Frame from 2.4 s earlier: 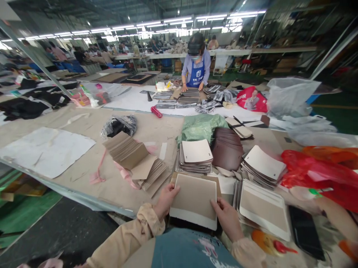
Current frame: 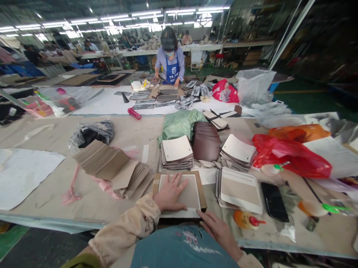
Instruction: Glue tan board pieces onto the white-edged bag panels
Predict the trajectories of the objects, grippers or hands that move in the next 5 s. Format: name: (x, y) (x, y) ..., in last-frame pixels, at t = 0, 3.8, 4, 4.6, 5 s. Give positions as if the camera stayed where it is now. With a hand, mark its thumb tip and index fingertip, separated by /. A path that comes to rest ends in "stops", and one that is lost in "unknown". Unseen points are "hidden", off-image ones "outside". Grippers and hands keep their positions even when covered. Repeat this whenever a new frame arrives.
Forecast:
amber glue bottle with red nozzle: (246, 220) hidden hidden (194, 200) (180, 193)
left hand: (186, 212)/(188, 180) (162, 205)/(171, 197) (163, 206)/(170, 198) stops

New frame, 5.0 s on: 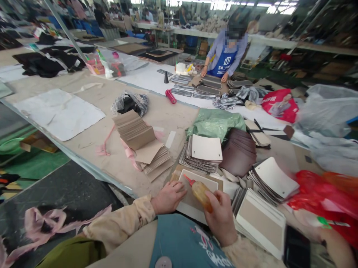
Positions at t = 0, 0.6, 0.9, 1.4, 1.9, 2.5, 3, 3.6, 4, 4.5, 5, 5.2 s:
amber glue bottle with red nozzle: (202, 194) (205, 195) (220, 204) (242, 219) (223, 199) (260, 243) outside stops
translucent white strip: hidden hidden hidden hidden hidden hidden hidden (228, 188) (228, 185) (241, 187) (202, 207) (202, 210)
left hand: (182, 198)/(189, 193) (181, 198)/(188, 192) (181, 197)/(188, 194) (180, 196)/(188, 193) (181, 196)/(188, 192) (182, 196)/(187, 192) (181, 196)/(188, 193) (179, 195)/(187, 192) (179, 195)/(188, 192) (185, 185)/(187, 183) (202, 204)/(200, 201) (195, 185)/(199, 197)
right hand: (210, 204)/(205, 192) (212, 204)/(207, 193) (224, 214)/(221, 202) (239, 224)/(243, 215) (219, 200)/(222, 191) unknown

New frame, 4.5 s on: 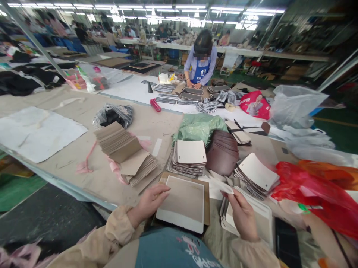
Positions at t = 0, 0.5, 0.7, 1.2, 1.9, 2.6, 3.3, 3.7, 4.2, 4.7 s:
translucent white strip: (223, 186) (185, 213) (185, 217) (179, 203) (184, 201) (186, 186) stops
left hand: (167, 193)/(171, 191) (182, 211)/(182, 208) (175, 192)/(181, 204) (176, 200)/(176, 193) (172, 200)/(170, 198) (173, 181)/(169, 184) (170, 183)/(168, 174) (171, 198)/(177, 189) stops
right hand: (227, 195)/(225, 188) (192, 217)/(184, 205) (190, 217)/(180, 206) (182, 212)/(180, 198) (198, 209)/(193, 187) (200, 192)/(203, 184) (199, 191)/(204, 183) (194, 197)/(199, 184) (185, 204)/(189, 190) unknown

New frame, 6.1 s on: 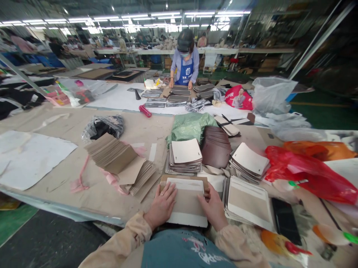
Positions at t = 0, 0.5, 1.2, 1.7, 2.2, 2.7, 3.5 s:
white-edged bag panel with tan board: (186, 201) (187, 202) (184, 201) (195, 205) (246, 199) (247, 199) (253, 203)
translucent white strip: (186, 185) (186, 185) (185, 184) (193, 183) (244, 184) (247, 185) (250, 187)
left hand: (173, 201)/(178, 191) (173, 201)/(178, 191) (170, 197)/(172, 185) (169, 192)/(167, 185) (181, 207)/(180, 200) (182, 210)/(180, 204) (170, 212)/(168, 192)
right hand: (201, 195)/(207, 183) (205, 204)/(204, 200) (203, 216)/(206, 201) (217, 222)/(212, 212) (266, 209)/(261, 207) (259, 208)/(264, 198) (225, 199)/(227, 189)

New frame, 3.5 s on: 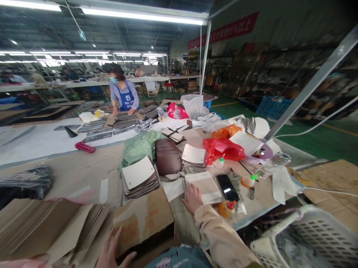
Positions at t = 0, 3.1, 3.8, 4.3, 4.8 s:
amber glue bottle with red nozzle: (226, 209) hidden (163, 211) (145, 210) (142, 210)
tan board piece: (69, 233) (127, 203) (139, 216) (138, 218) (137, 219)
left hand: (130, 250)/(124, 227) (103, 225)/(109, 220) (118, 243)/(123, 232) stops

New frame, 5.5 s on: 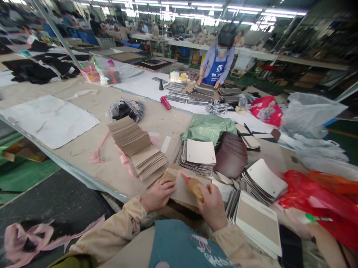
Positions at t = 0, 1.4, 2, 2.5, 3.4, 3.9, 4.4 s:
amber glue bottle with red nozzle: (196, 188) (196, 187) (199, 199) (201, 213) (203, 208) (237, 217) (237, 219)
right hand: (202, 196)/(198, 185) (197, 190)/(202, 182) (199, 205)/(201, 194) (200, 218)/(202, 206) (205, 215)/(207, 203) (238, 223)/(241, 212) (238, 224)/(239, 213)

